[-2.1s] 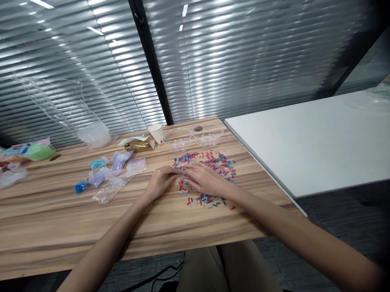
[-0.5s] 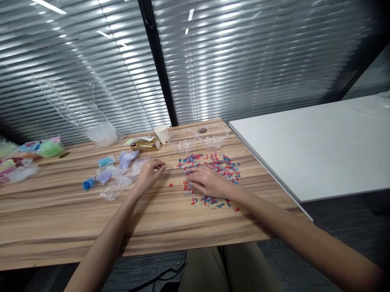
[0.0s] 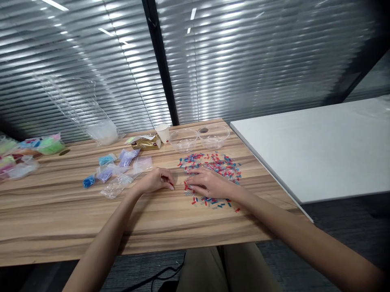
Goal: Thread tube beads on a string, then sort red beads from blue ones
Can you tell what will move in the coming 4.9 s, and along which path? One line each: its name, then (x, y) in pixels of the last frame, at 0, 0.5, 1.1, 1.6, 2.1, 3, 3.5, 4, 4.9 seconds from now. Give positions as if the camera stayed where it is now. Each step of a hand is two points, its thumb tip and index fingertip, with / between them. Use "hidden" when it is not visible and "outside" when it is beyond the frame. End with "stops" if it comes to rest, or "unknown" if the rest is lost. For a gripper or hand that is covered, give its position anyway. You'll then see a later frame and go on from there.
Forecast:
red tube bead: (172, 187) (169, 191) (159, 196) stops
small bunch of red tube beads: (185, 185) (185, 185) (185, 185) (185, 185) (185, 186) (184, 188) (184, 189) (182, 189) (163, 196)
left hand: (176, 187)/(175, 187) (173, 193)/(171, 193) (182, 181)/(183, 181) (181, 178)/(183, 178) (187, 185)/(190, 185) (187, 188)/(189, 189) (186, 189)/(187, 190) (184, 190)/(184, 192) (166, 196)/(166, 196)

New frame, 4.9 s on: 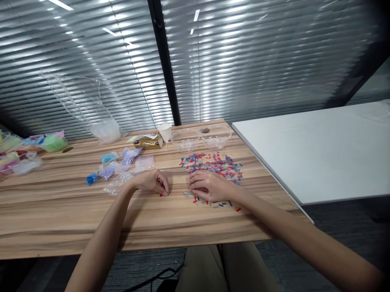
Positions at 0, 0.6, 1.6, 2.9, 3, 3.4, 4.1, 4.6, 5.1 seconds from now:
left hand: (168, 194)/(168, 194) (180, 176)/(179, 173) (166, 169)/(167, 167) (183, 176)/(184, 175) (183, 175)/(183, 176) (182, 175)/(185, 174) (184, 175)/(188, 174) (184, 176)/(182, 176) (168, 175)/(166, 175)
right hand: (194, 191)/(191, 193) (199, 172)/(193, 173) (196, 177)/(190, 174) (195, 177)/(189, 175) (196, 177)/(189, 177) (196, 180)/(189, 179) (194, 180)/(189, 182) (199, 175)/(190, 173) (198, 176)/(191, 173)

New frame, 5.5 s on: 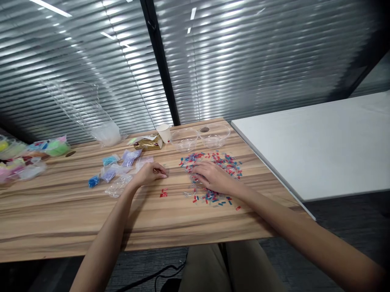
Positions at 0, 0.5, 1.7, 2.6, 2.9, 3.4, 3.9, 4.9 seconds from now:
left hand: (166, 176)/(167, 174) (168, 174)/(167, 173) (178, 169)/(182, 163) (179, 171)/(181, 159) (179, 171)/(182, 160) (180, 171)/(183, 161) (180, 172)/(183, 162) (177, 184)/(181, 180)

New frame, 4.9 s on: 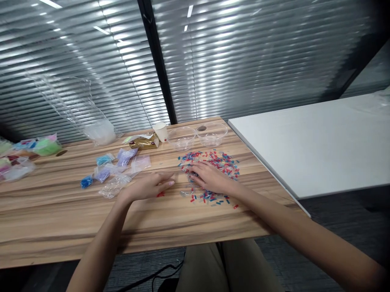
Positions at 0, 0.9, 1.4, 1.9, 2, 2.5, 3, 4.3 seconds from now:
left hand: (174, 183)/(178, 180) (162, 187)/(167, 190) (169, 184)/(163, 192) (170, 185)/(157, 195) (170, 184)/(159, 193) (179, 174)/(184, 168) (176, 174)/(181, 173) (177, 173)/(180, 172)
right hand: (192, 177)/(188, 173) (192, 177)/(189, 173) (193, 177)/(189, 173) (193, 177)/(188, 174) (193, 177)/(188, 174) (192, 177)/(189, 174) (191, 179)/(187, 177) (191, 186)/(183, 184)

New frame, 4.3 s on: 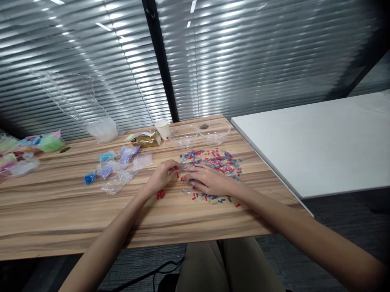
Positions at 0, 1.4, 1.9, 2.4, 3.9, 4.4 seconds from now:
red tube bead: (182, 178) (177, 179) (176, 180) (168, 186) hidden hidden
left hand: (178, 171)/(182, 170) (175, 178)/(179, 176) (171, 180)/(178, 182) (163, 185)/(168, 187) (185, 179)/(194, 171) (185, 178)/(194, 174)
right hand: (193, 184)/(185, 182) (194, 183)/(191, 187) (193, 184)/(189, 186) (193, 183)/(190, 186) (204, 173)/(198, 177) (204, 175)/(198, 179)

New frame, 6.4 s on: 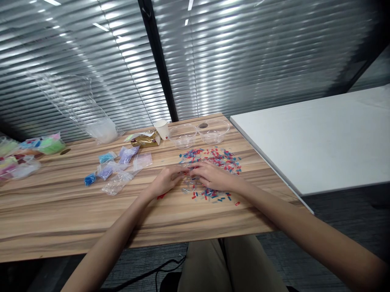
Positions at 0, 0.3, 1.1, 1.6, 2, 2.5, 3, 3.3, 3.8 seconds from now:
red tube bead: hidden (185, 173) (173, 179) (164, 188) hidden hidden hidden hidden hidden
left hand: (183, 177)/(190, 172) (184, 176)/(191, 169) (171, 179)/(177, 179) (161, 185)/(167, 188) (175, 179)/(177, 180) (188, 197)/(190, 190) (192, 189)/(194, 190) stops
right hand: (200, 178)/(190, 178) (199, 176)/(191, 178) (198, 175)/(192, 177) (198, 175)/(193, 179) (198, 175)/(194, 179) (196, 185)/(195, 186) (196, 189)/(196, 189) stops

